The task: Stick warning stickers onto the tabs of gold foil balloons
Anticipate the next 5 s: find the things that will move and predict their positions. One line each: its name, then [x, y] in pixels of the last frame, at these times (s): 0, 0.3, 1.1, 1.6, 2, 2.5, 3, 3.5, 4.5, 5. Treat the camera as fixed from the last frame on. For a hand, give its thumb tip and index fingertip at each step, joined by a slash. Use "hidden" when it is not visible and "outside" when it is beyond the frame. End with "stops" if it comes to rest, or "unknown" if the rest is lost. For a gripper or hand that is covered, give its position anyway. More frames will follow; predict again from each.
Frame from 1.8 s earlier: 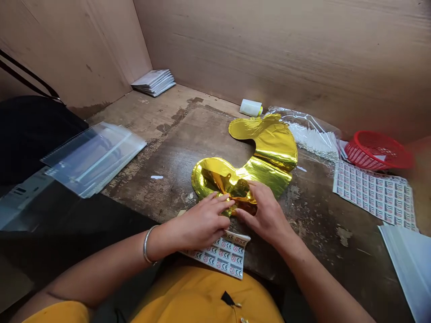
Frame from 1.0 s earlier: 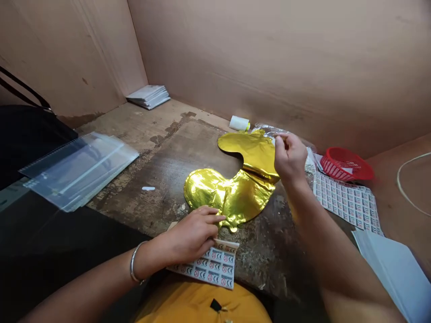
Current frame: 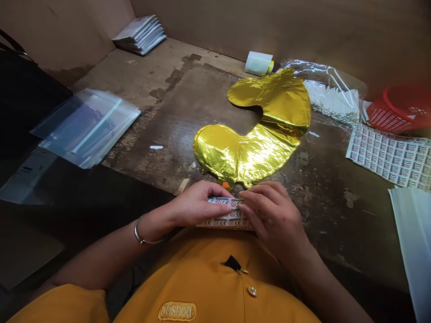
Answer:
gold foil balloon: [251, 154] [251, 154] [251, 154] [251, 154] [251, 154] [251, 154] [251, 154] [251, 154] [251, 154] [252, 146]
small warning sticker: hidden [236, 204] [235, 204] [242, 204] [234, 173] [229, 174] [229, 174] [229, 174] hidden hidden
left hand: [233, 210]/[235, 207] [233, 210]/[236, 207] [233, 208]/[235, 206] [230, 209]/[233, 206] [213, 201]/[213, 206] [211, 200]/[214, 205] [212, 200]/[213, 204] [213, 200]/[213, 204] [211, 201]/[213, 205] [216, 199]/[218, 204]
right hand: [244, 205]/[241, 198] [245, 205]/[239, 203] [248, 205]/[241, 202] [247, 208]/[245, 210] [241, 170]/[241, 174] [234, 171]/[235, 176] [233, 172]/[235, 178] [233, 172]/[236, 178] [236, 182]/[226, 179] [242, 162]/[252, 175]

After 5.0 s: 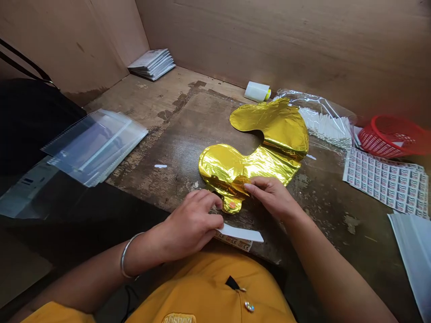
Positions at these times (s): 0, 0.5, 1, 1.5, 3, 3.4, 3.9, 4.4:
sheet of CE warning stickers: [234, 238] [234, 238] [234, 238] [234, 238] [230, 238] [231, 236] [229, 234] [243, 241]
gold foil balloon: [253, 168] [250, 166] [261, 131] [276, 123] stops
small warning sticker: hidden hidden hidden hidden [235, 226] [235, 223] [238, 226] [235, 195]
left hand: [218, 223]/[220, 229] [225, 221]/[226, 224] [223, 221]/[225, 226] [225, 221]/[229, 224] [235, 221]/[230, 234] [233, 218]/[228, 232] [235, 222]/[231, 230] [223, 224]/[227, 226]
right hand: [244, 185]/[253, 198] [244, 184]/[244, 177] [276, 131]/[276, 137] [287, 135]/[281, 139] [242, 230]/[238, 231] [244, 226]/[240, 220] [243, 230]/[239, 234] [238, 192]/[239, 196]

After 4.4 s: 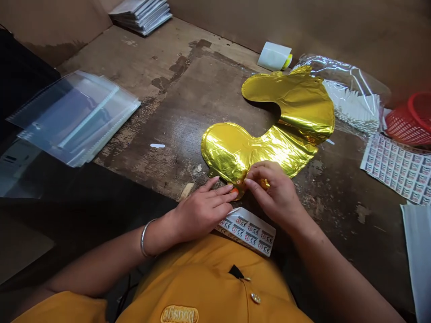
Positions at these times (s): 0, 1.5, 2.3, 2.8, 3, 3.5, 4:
gold foil balloon: [263, 153] [263, 153] [263, 153] [265, 151] [267, 149] [266, 149] [301, 80]
left hand: [228, 211]/[233, 213] [230, 210]/[231, 209] [230, 209]/[232, 210] [231, 207]/[231, 204] [241, 216]/[240, 214] [242, 207]/[231, 208] [240, 208]/[238, 207]
right hand: [247, 178]/[248, 182] [242, 178]/[246, 184] [244, 199]/[232, 190] [249, 173]/[247, 182] [250, 174]/[249, 179] [253, 185]/[249, 164] [326, 74]/[321, 80]

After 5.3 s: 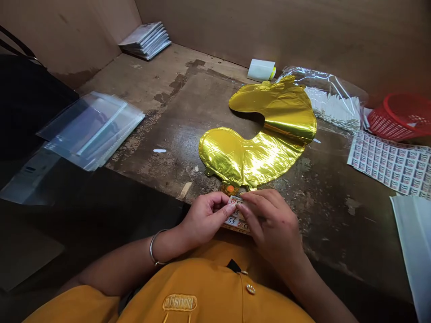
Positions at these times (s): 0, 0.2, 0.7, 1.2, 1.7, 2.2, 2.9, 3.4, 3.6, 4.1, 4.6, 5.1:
sheet of CE warning stickers: [235, 216] [234, 217] [235, 217] [235, 216] [233, 219] [249, 222] stops
gold foil balloon: [255, 159] [255, 159] [255, 159] [255, 159] [255, 159] [255, 159] [255, 159] [255, 159] [255, 159] [255, 159] [253, 152] [254, 149]
small warning sticker: [236, 201] [235, 202] [234, 202] [234, 201] [237, 204] [242, 178] [235, 177] [234, 178] [234, 178] hidden hidden hidden
left hand: [238, 206]/[235, 212] [236, 206]/[235, 211] [238, 206]/[235, 213] [237, 206]/[238, 211] [244, 213]/[237, 212] [226, 204]/[230, 206] [225, 205]/[230, 209] [225, 205]/[229, 208] [225, 204]/[229, 208] [227, 206]/[231, 206] [227, 206]/[227, 205] [235, 207]/[234, 208]
right hand: [242, 205]/[240, 198] [242, 204]/[240, 202] [243, 203]/[243, 204] [241, 202]/[239, 202] [239, 211]/[232, 213] [248, 175]/[248, 178] [239, 175]/[240, 179] [237, 176]/[237, 179] [235, 177]/[238, 179] [247, 177]/[237, 171] [241, 179]/[241, 181] [246, 162]/[251, 171]

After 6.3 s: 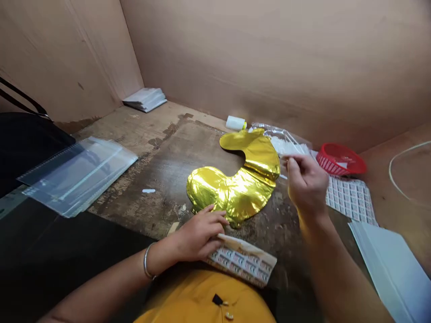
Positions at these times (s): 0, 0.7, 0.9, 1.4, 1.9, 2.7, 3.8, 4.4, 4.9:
sheet of CE warning stickers: [241, 260] [248, 260] [247, 262] [245, 263] [245, 271] [236, 272] [213, 277] stops
small warning sticker: hidden hidden hidden hidden hidden hidden [242, 254] [236, 247] [234, 248]
left hand: [219, 241]/[222, 242] [220, 242]/[208, 222] [216, 252]/[206, 216] [230, 264]/[229, 246] [227, 261]/[229, 247] [216, 245]/[203, 252] [235, 259]/[232, 259] [231, 253]/[230, 258] [231, 255]/[229, 258]
right hand: [288, 157]/[283, 154] [285, 259]/[285, 263] [282, 259]/[282, 258] [275, 276]/[277, 259] [278, 281]/[277, 272] [271, 271]/[269, 280] [247, 254]/[245, 243] [243, 256]/[236, 249] [244, 259]/[233, 250]

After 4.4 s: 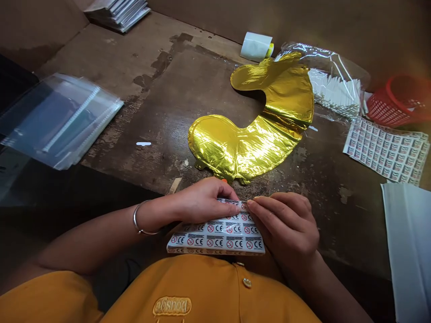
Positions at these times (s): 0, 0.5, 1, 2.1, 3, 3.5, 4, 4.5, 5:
sheet of CE warning stickers: [218, 231] [219, 233] [218, 231] [218, 236] [217, 237] [201, 201] stops
small warning sticker: [246, 206] [244, 206] [242, 206] [246, 212] [256, 213] [236, 166] [229, 169] [225, 171] [224, 173]
left hand: [240, 211]/[238, 215] [240, 213]/[237, 215] [238, 212]/[234, 215] [242, 216]/[239, 217] [243, 219]/[233, 220] [217, 193]/[218, 197] stops
right hand: [253, 214]/[247, 208] [254, 218]/[242, 209] [251, 215]/[241, 206] [255, 211]/[249, 209] [262, 211]/[260, 213] [239, 165]/[240, 170] [233, 167]/[233, 171] [228, 170]/[229, 173] [225, 170]/[229, 174]

